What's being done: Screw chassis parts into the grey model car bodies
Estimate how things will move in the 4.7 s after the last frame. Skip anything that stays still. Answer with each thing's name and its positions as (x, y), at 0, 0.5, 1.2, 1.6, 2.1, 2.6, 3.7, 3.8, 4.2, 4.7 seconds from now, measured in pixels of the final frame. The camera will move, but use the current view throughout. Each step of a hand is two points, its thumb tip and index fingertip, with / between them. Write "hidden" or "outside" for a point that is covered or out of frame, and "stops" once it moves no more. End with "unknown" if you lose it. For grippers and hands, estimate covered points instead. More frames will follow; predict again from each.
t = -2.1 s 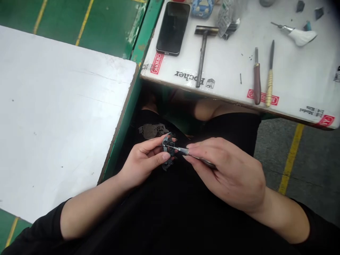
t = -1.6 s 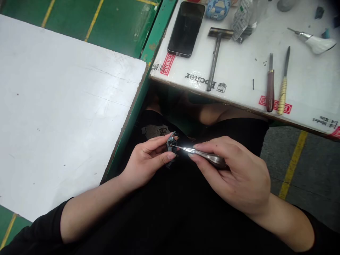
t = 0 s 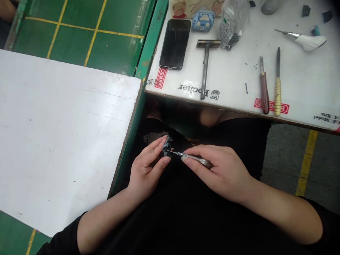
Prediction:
grey model car body: (167, 148) (169, 146) (170, 149) (172, 151) (172, 152) (175, 155) (166, 153) (168, 158) (167, 159) (179, 169)
screwdriver with rounded metal handle: (195, 159) (193, 156) (185, 156) (184, 158) (184, 158) (183, 160) (307, 94) (316, 81) (303, 89) (303, 89)
left hand: (170, 158)/(169, 140) (170, 159)/(169, 139) (170, 161)/(170, 142) (172, 165)/(173, 146) (171, 164)/(173, 147) (175, 166)/(178, 150) (167, 150)/(168, 138) (169, 152)/(170, 139) (177, 158)/(171, 146) (176, 159)/(178, 146)
right hand: (186, 158)/(182, 157) (181, 159)/(177, 156) (187, 159)/(178, 155) (187, 162)/(177, 158) (188, 165)/(177, 161) (188, 165)/(179, 162) (284, 105)/(286, 84) (299, 97)/(297, 76) (235, 128)/(232, 119) (181, 158)/(186, 164)

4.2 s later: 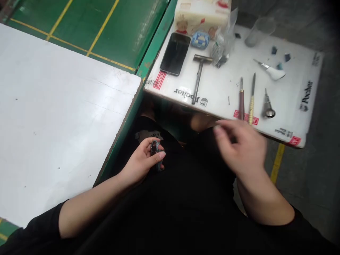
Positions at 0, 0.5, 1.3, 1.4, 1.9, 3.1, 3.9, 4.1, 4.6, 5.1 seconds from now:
grey model car body: (156, 154) (166, 164) (171, 165) (172, 164) (172, 156) (170, 159) (170, 152) (169, 155) (170, 156) (169, 159)
left hand: (166, 152)/(161, 143) (164, 153)/(167, 144) (170, 168)/(174, 145) (170, 174)/(175, 146) (170, 166)/(168, 153) (168, 156)/(168, 156) (169, 162)/(168, 149) (166, 154)/(166, 149) (167, 157)/(166, 151) (174, 169)/(165, 158)
right hand: (215, 132)/(214, 124) (169, 153)/(173, 160) (175, 152)/(176, 160) (176, 153)/(177, 159) (179, 149)/(180, 153) (176, 149)/(176, 153) (178, 144)/(179, 147) (176, 148)/(177, 149) (176, 146)/(176, 149) (168, 153)/(174, 156)

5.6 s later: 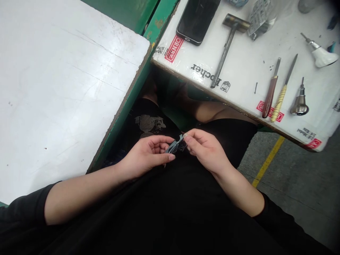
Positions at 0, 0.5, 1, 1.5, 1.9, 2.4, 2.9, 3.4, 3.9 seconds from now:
grey model car body: (176, 146) (176, 144) (176, 147) (179, 146) (191, 152) (189, 157) (187, 157) (176, 149) (175, 149)
left hand: (178, 158)/(176, 143) (174, 145)/(171, 136) (174, 143)/(172, 141) (177, 159)/(178, 144) (174, 168)/(183, 150) (178, 172)/(182, 151) (177, 167)/(180, 151) (177, 147)/(173, 152) (177, 150)/(170, 153)
right hand: (182, 136)/(183, 144) (183, 136)/(187, 147) (186, 136)/(187, 145) (188, 138)/(187, 144) (200, 161)/(196, 152) (194, 170)/(193, 169) (199, 159)/(192, 155) (185, 135)/(186, 145) (184, 136)/(184, 146)

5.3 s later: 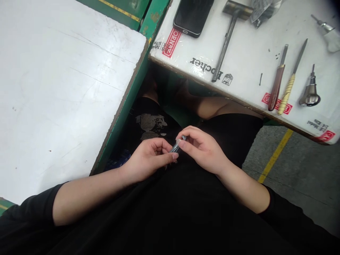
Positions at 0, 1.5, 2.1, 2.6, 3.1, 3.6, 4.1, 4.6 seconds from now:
left hand: (183, 160)/(172, 157) (184, 162)/(172, 157) (180, 153)/(179, 140) (179, 153)/(178, 134) (175, 141)/(173, 139) (180, 156)/(179, 142) (179, 150)/(180, 140) (177, 147)/(179, 138)
right hand: (175, 141)/(176, 143) (181, 137)/(182, 145) (188, 130)/(188, 142) (188, 131)/(189, 143) (184, 139)/(188, 149) (186, 136)/(188, 147) stops

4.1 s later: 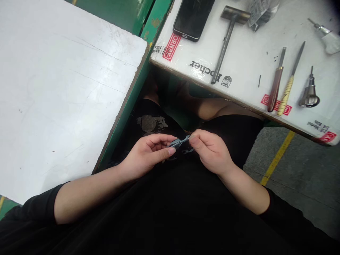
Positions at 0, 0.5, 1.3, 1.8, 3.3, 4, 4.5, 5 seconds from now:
left hand: (179, 151)/(180, 141) (177, 148)/(180, 139) (176, 144)/(177, 140) (177, 148)/(175, 142) (180, 161)/(180, 141) (178, 151)/(177, 143) (180, 154)/(178, 146) (180, 151)/(176, 146)
right hand: (187, 136)/(190, 148) (187, 137)/(190, 149) (186, 138)/(190, 151) (185, 138)/(188, 149) (187, 132)/(185, 140) (183, 140)/(181, 142) (183, 138)/(182, 147) (185, 138)/(185, 149)

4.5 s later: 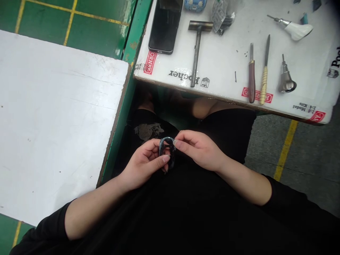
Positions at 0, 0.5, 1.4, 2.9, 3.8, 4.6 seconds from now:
grey model car body: (167, 154) (167, 152) (164, 152) (163, 148) (163, 150) (161, 145)
left hand: (171, 157)/(169, 149) (171, 154)/(168, 149) (164, 150)/(165, 146) (166, 149)/(163, 144) (164, 148)/(164, 144) (162, 143)/(163, 137)
right hand: (171, 142)/(174, 149) (172, 142)/(177, 152) (168, 151)/(171, 147) (168, 156)/(176, 152) (166, 152)/(174, 150) (201, 111)/(201, 117)

